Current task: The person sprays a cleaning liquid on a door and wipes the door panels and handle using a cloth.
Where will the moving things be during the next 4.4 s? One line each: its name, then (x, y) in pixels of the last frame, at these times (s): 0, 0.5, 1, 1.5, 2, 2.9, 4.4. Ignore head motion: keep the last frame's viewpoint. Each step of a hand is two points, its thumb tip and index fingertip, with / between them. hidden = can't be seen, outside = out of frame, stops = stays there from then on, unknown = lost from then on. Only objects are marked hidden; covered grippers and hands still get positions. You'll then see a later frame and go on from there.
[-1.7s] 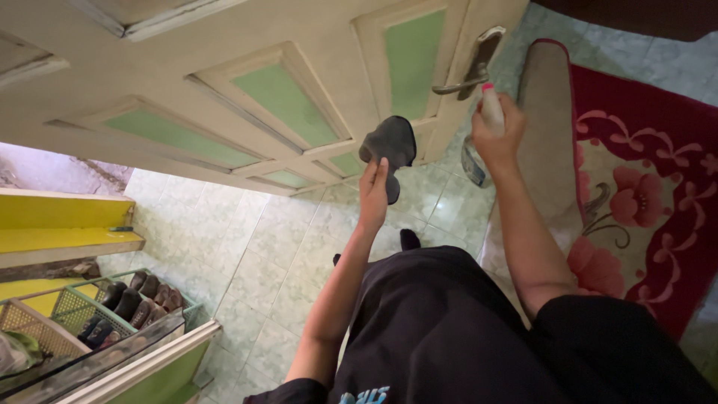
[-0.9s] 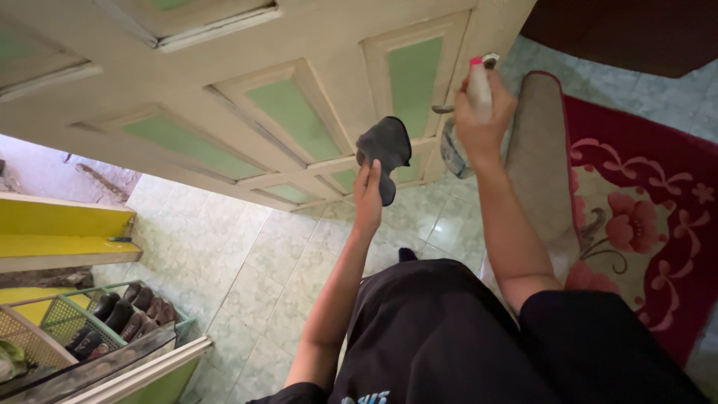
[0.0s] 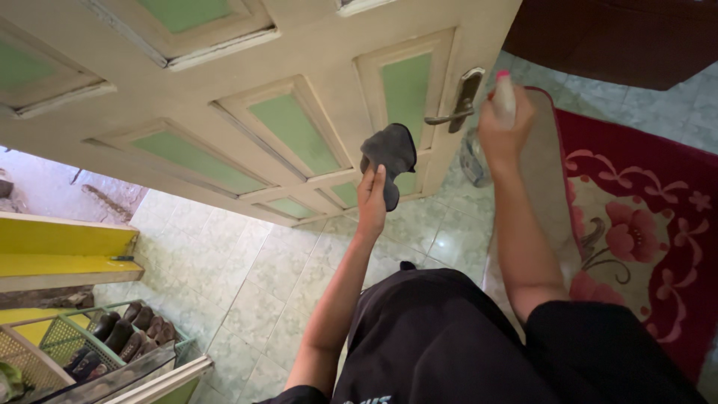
clear spray bottle with white and pink nozzle: (491, 129) (447, 126) (374, 136) (274, 185) (73, 297) outside outside
gray and yellow cleaning cloth: (389, 155) (372, 151) (357, 152) (311, 172) (222, 235) (73, 374) (63, 361)
left hand: (379, 168)/(383, 152) (363, 165)/(366, 150) (347, 167)/(349, 150) (303, 185)/(308, 171) (219, 247)/(221, 235) (45, 386)/(54, 376) (59, 367)/(68, 364)
right hand: (487, 100)/(491, 97) (441, 99)/(443, 94) (375, 114)/(373, 107) (325, 156)/(312, 144) (240, 227)/(227, 207) (54, 346)/(22, 338) (57, 362)/(44, 363)

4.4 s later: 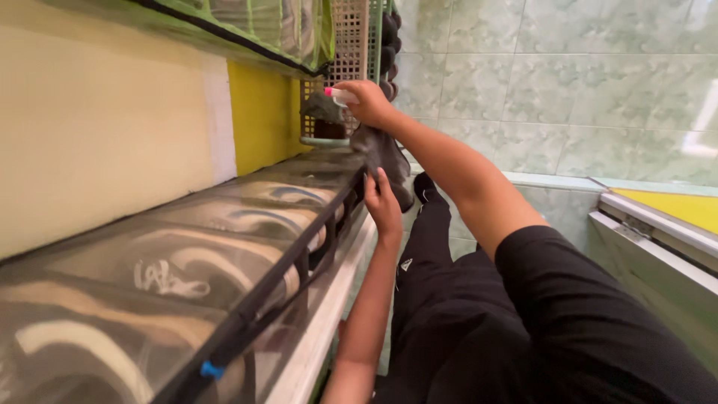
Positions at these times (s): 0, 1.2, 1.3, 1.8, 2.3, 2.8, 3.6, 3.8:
clear spray bottle with white and pink nozzle: (350, 101) (353, 55) (339, 77) stops
gray and yellow cleaning cloth: (381, 157) (389, 139) (392, 136) (442, 147) (683, 247) outside hidden hidden
left hand: (379, 171)/(380, 162) (380, 146)/(386, 142) (385, 150)/(387, 141) (431, 153)/(438, 140) (614, 261)/(658, 250) outside unknown
right hand: (348, 106)/(335, 88) (357, 97)/(362, 70) (376, 90)/(385, 66) (472, 126)/(443, 137) outside/(665, 220) outside unknown

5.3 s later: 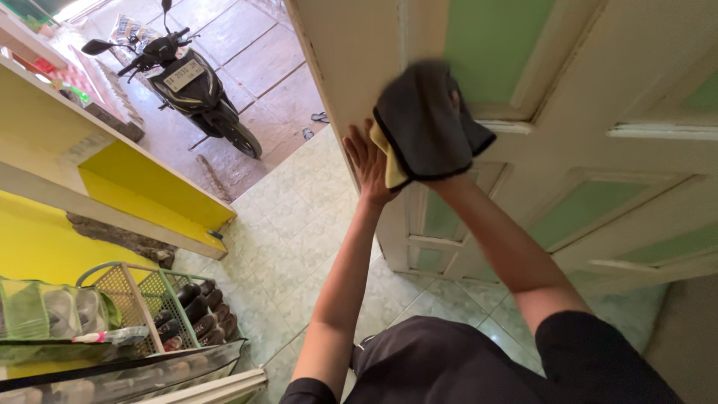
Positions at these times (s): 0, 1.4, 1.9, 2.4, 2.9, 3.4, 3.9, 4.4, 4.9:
gray and yellow cleaning cloth: (429, 123) (564, 202) (559, 114) (620, 142) (517, 174) (503, 184) (422, 180) (451, 184) (503, 205)
left hand: (409, 164)/(382, 127) (428, 170)/(393, 140) (496, 159)/(486, 125) (497, 151)/(494, 122) (477, 162)/(481, 139) (407, 191)/(378, 166) (376, 184)/(358, 158) (384, 196)/(363, 163) (384, 198)/(364, 169)
right hand: (412, 141)/(420, 121) (524, 193)/(539, 176) (515, 121)/(530, 98) (557, 139)/(580, 119) (519, 175)/(535, 153) (486, 165)/(511, 154) (419, 164)/(432, 148) (408, 160)/(425, 147) (465, 189)/(484, 174)

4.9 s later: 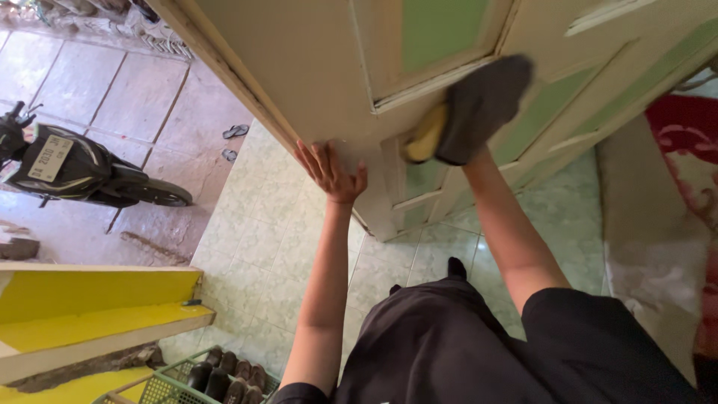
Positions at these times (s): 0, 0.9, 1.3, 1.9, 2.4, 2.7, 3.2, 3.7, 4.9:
gray and yellow cleaning cloth: (473, 112) (360, 128) (384, 188) (461, 158) (426, 185) (497, 201) (528, 226) (604, 185) (593, 214)
left hand: (361, 160)/(329, 141) (354, 196)/(348, 182) (344, 215)/(347, 205) (370, 229)/(382, 218) (387, 230)/(400, 221) (428, 226)/(438, 217) (525, 211)/(518, 207) (577, 189)/(566, 169) (561, 210)/(559, 200)
right hand: (432, 114)/(443, 91) (350, 147)/(344, 124) (390, 192)/(382, 183) (434, 154)/(445, 136) (427, 197)/(426, 180) (484, 209)/(489, 192) (541, 227)/(533, 212) (648, 190)/(637, 171) (643, 175)/(627, 175)

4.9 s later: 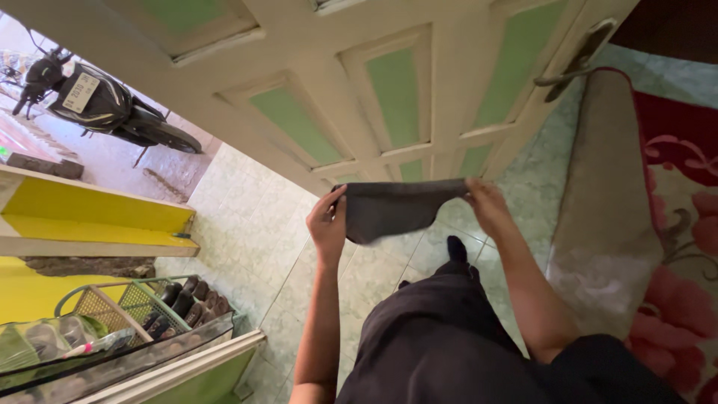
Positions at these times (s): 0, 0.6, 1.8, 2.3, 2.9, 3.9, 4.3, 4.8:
gray and yellow cleaning cloth: (398, 209) (454, 148) outside (613, 25) outside outside outside outside
left hand: (344, 197)/(342, 187) (390, 130)/(387, 118) (494, 23)/outside (494, 24)/outside (489, 31)/outside (491, 36)/(479, 5) stops
right hand: (471, 180)/(462, 178) (528, 140)/(521, 135) outside (610, 26)/(620, 12) outside outside outside outside

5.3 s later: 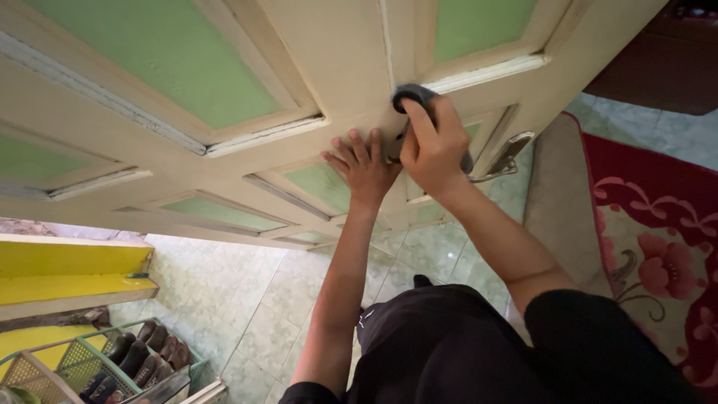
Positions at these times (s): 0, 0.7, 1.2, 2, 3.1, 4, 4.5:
gray and yellow cleaning cloth: (421, 116) (417, 120) (379, 131) (465, 145) (467, 159) (405, 163) (374, 162)
left hand: (407, 148)/(373, 128) (383, 160)/(367, 131) (356, 162)/(321, 145) (387, 143)/(366, 126) (393, 149)/(368, 127) (372, 207)/(359, 180) (341, 219)/(315, 199)
right hand: (415, 122)/(406, 100) (424, 126)/(441, 104) (352, 130)/(354, 125) (470, 135)/(484, 123) (482, 158)/(487, 141) (393, 163)/(391, 152) (374, 161)/(377, 155)

